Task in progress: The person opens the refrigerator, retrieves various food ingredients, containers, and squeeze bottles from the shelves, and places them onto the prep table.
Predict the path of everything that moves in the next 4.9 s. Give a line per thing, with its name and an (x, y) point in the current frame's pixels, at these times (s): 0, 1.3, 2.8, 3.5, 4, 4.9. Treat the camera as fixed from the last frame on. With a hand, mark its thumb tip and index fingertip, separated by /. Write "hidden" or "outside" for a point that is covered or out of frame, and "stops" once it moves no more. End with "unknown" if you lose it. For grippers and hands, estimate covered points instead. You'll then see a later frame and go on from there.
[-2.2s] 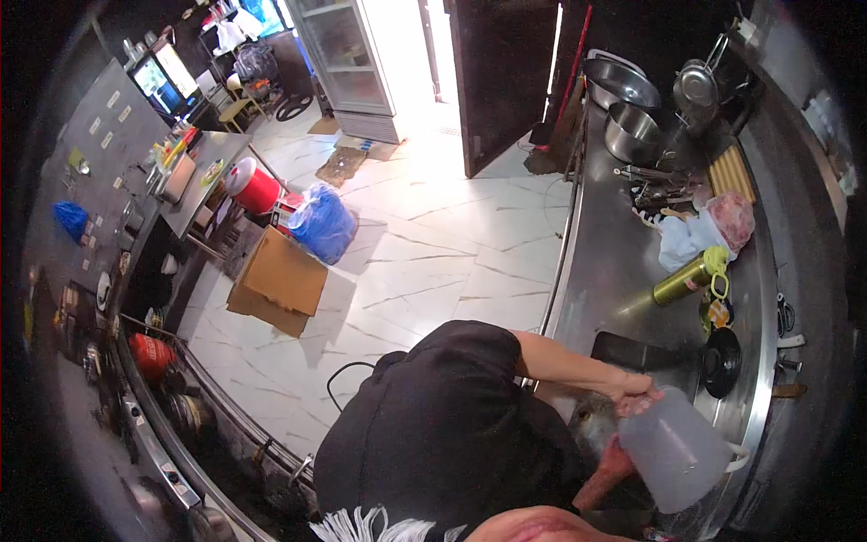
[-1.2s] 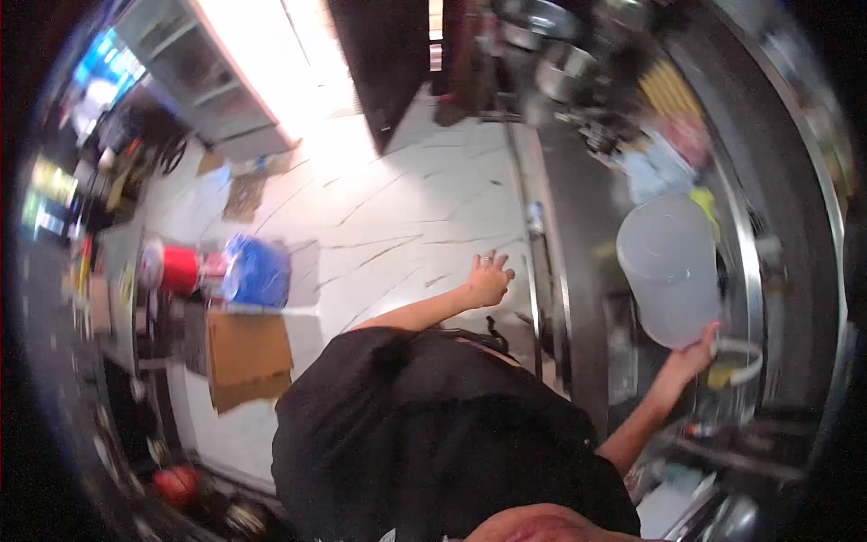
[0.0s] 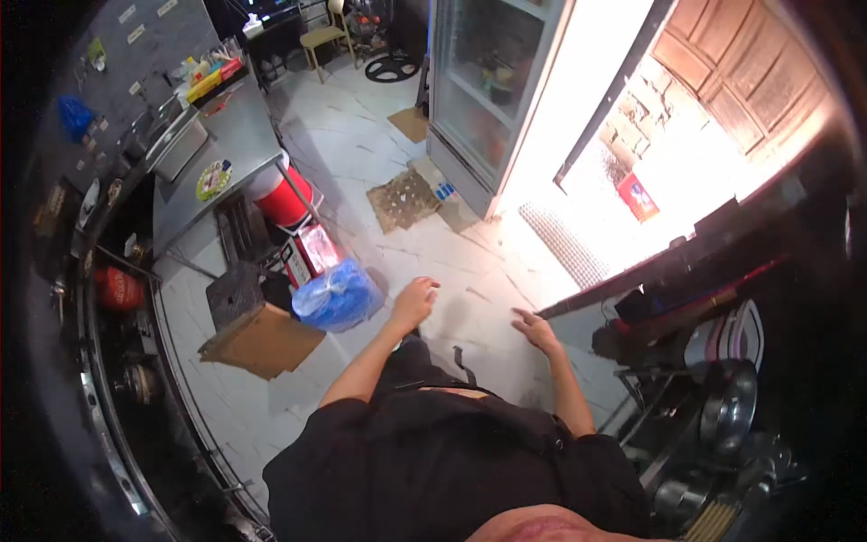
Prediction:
glass refrigerator door: (488, 84) outside (509, 117) outside stops
left hand: (434, 295)/(437, 286) (432, 4)/outside outside outside outside outside
right hand: (513, 324)/(515, 312) (447, 99)/(457, 95) (373, 119)/(373, 126) outside outside outside

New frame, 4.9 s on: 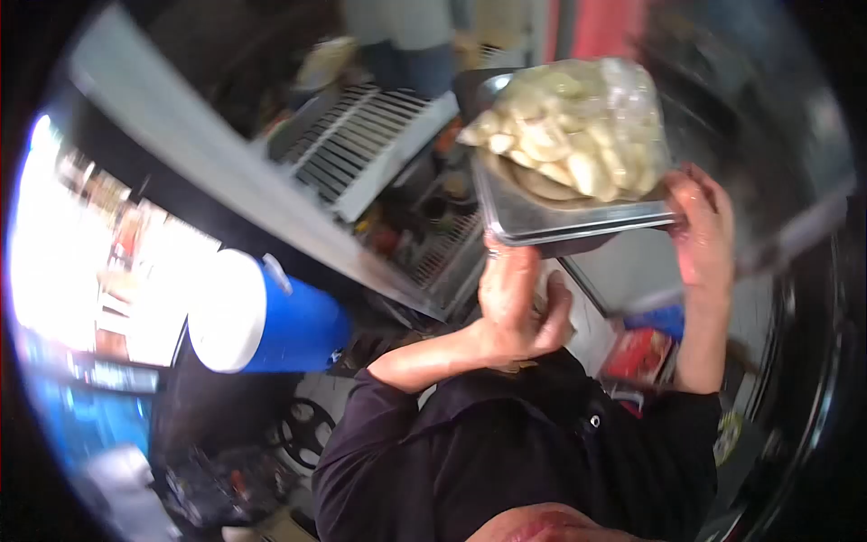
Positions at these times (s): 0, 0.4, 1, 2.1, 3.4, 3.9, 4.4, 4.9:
glass refrigerator door: (704, 135) (704, 135) (704, 135) (679, 267) (711, 294) (709, 276) (669, 252) (711, 197)
square steel food pan: (569, 190) (639, 334) (684, 481) (680, 498) stops
square steel pan lid: (569, 165) (664, 326) (691, 480) (684, 494) outside (706, 515) (686, 506) (701, 504)
clear bag of peeled garlic: (572, 133) (672, 297) (697, 483) outside outside outside outside hidden
left hand: (536, 277)/(516, 225) (588, 358)/(606, 327) (663, 479)/(684, 465) (705, 358)/(689, 315) (662, 386)/(674, 369) (675, 369)/(681, 336) (669, 362)/(670, 337) (612, 317)/(632, 288)
right hand: (671, 173)/(661, 158) (699, 370)/(694, 369) (671, 509)/(664, 514) outside outside (698, 521)/(711, 511) (685, 503)/(698, 491) (683, 350)/(716, 338)

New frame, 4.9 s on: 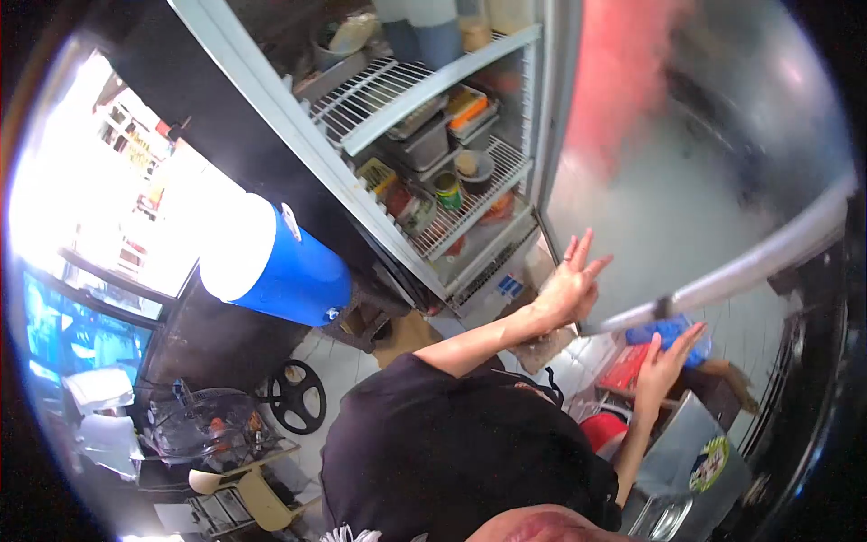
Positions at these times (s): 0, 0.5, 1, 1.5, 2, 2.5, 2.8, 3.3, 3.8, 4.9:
glass refrigerator door: (691, 163) (674, 135) (615, 59) (608, 23) stops
round translucent plastic tub: (341, 43) (341, 43) (341, 43) (344, 42) (318, 17) (359, 38) (367, 53) (354, 58) (354, 56) (367, 85)
blue and clear enoki mushroom packet: (355, 33) (355, 33) (355, 33) (354, 33) (366, 35) (384, 38) (390, 61) (381, 62) (383, 58) (340, 128)
green seasoning sachet: hidden hidden hidden hidden hidden (353, 24) (370, 35) (352, 42) (348, 43) (367, 69)
left hand: (588, 285)/(609, 255) (401, 151)/(414, 121) (356, 70)/(349, 49) (324, 45)/(320, 56) (297, 12)/(291, 20) (331, 56)/(318, 36) (343, 71)/(330, 52) (340, 79)/(322, 62) (341, 82)/(318, 71) (412, 91)/(338, 80)
right hand: (664, 335)/(702, 325) (686, 281)/(723, 294) (528, 64)/(531, 31) (440, 47)/(419, 28) (429, 63)/(412, 45) (398, 76)/(411, 19) (405, 85)/(407, 35) (403, 79)/(406, 41) (398, 76)/(406, 19) outside

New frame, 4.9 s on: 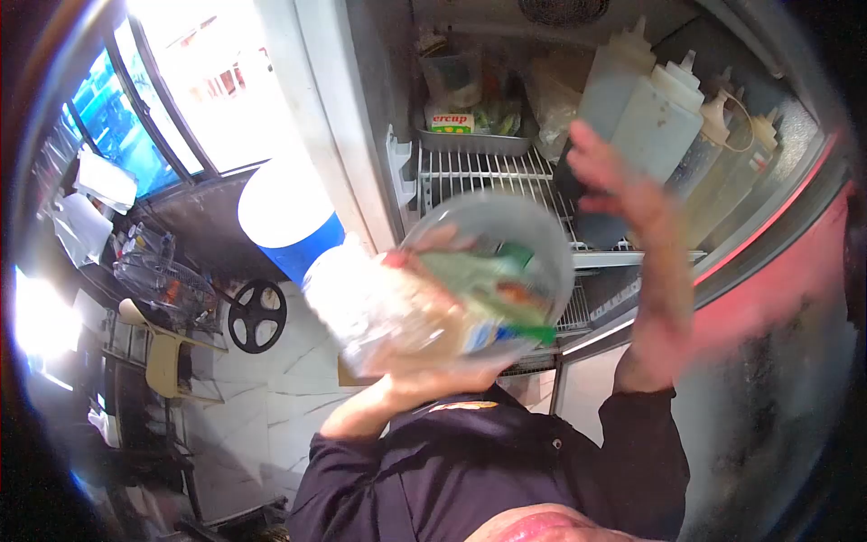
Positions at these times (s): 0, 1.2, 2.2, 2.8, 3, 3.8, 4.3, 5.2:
glass refrigerator door: (745, 379) (745, 379) (745, 379) (745, 379) (745, 379) outside outside outside
round translucent plastic tub: (481, 278) (437, 367) outside outside stops
round translucent plastic tub: (452, 76) (630, 396) outside outside stops
blue and clear enoki mushroom packet: (406, 318) (337, 313) outside outside outside outside outside outside
dark green mushroom packet: hidden (638, 323) outside outside stops
green seasoning sachet: (490, 287) (413, 355) outside outside outside outside outside outside
left hand: (510, 363)/(455, 236) (400, 418)/(431, 357) outside outside outside outside outside outside
right hand: (610, 328)/(588, 159) (587, 441)/(632, 443) outside outside outside outside outside outside

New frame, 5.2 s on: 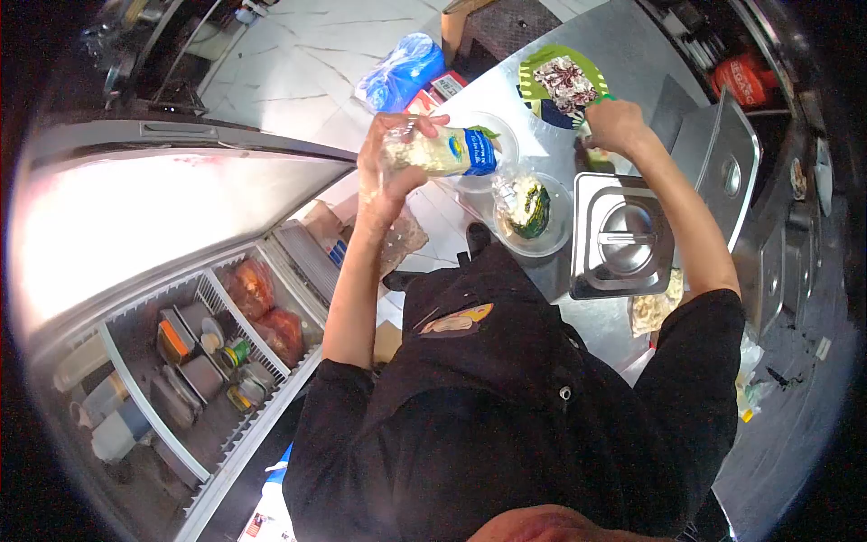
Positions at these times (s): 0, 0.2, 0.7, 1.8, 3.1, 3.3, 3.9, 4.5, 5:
round translucent plastic tub: (485, 149) (485, 149) (485, 149) (551, 115) (569, 130) (567, 125) (569, 121) (574, 121) (572, 134)
blue and clear enoki mushroom packet: (436, 150) (432, 153) (365, 174) (400, 160) (526, 183) stops
dark green mushroom packet: (524, 205) (524, 205) (524, 205) (524, 205) (548, 211) (539, 212) (487, 148) (459, 116) (472, 112)
green seasoning sachet: (596, 133) (604, 156) stops
left hand: (425, 172)/(417, 128) (401, 181)/(402, 134) (328, 212)/(300, 179) (375, 158)/(353, 150) (537, 236)/(532, 201) (539, 227)/(519, 187) (449, 127)/(454, 126) (437, 116)/(459, 114) (461, 114)/(483, 109)
right hand: (595, 138)/(598, 129) (515, 121)/(504, 97) (502, 103)/(495, 100) (549, 125)/(548, 120) (567, 144)/(562, 127) (575, 136)/(565, 122) (566, 137)/(567, 122) (595, 107)/(598, 103) (509, 145)/(486, 72)

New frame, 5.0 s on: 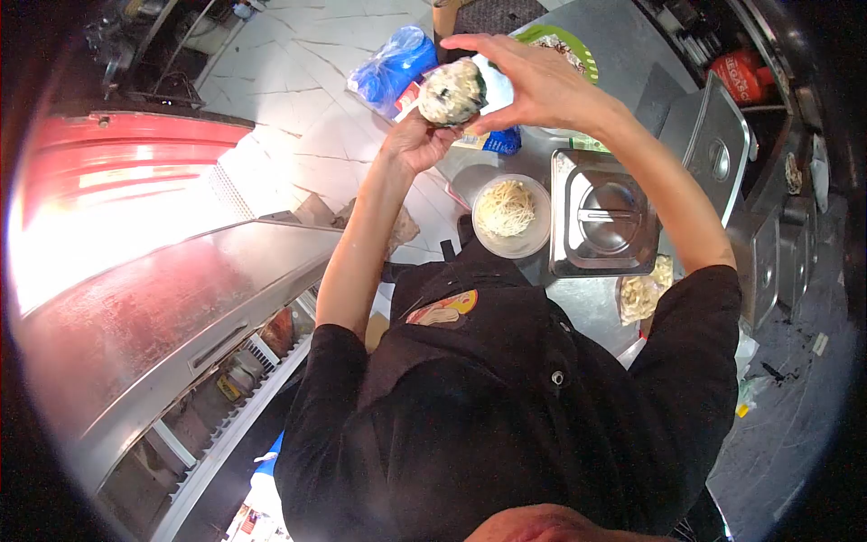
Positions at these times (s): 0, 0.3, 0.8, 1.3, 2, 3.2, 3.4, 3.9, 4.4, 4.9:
glass refrigerator door: (169, 312) (169, 312) (169, 312) (169, 312) (169, 312) (169, 312) (169, 312) (184, 403) (119, 365) (109, 402)
blue and clear enoki mushroom packet: (490, 140) (490, 140) (490, 140) (456, 134) (526, 80) (546, 102) (546, 102) (546, 102) hidden hidden
dark green mushroom packet: (452, 95) (472, 96) (551, 43) (625, 51) (610, 54) (581, 76) (581, 76) (581, 76) hidden hidden
left hand: (440, 95)/(462, 90) (433, 79)/(455, 80) (420, 147)/(409, 109) (445, 149)/(435, 104) (507, 101)/(505, 53) (496, 157)/(487, 111) (399, 245)/(396, 234) (298, 321)/(275, 328) (316, 308)/(279, 292) (244, 341)/(236, 323)
right hand: (478, 116)/(452, 47) (486, 113)/(466, 71) (581, 27)/(575, 21) (647, 43)/(651, 38) (612, 54)/(626, 56) (611, 121)/(616, 106) (638, 84)/(645, 78) (321, 131)/(318, 133) (472, 50)/(459, 44) (289, 58)/(294, 17)

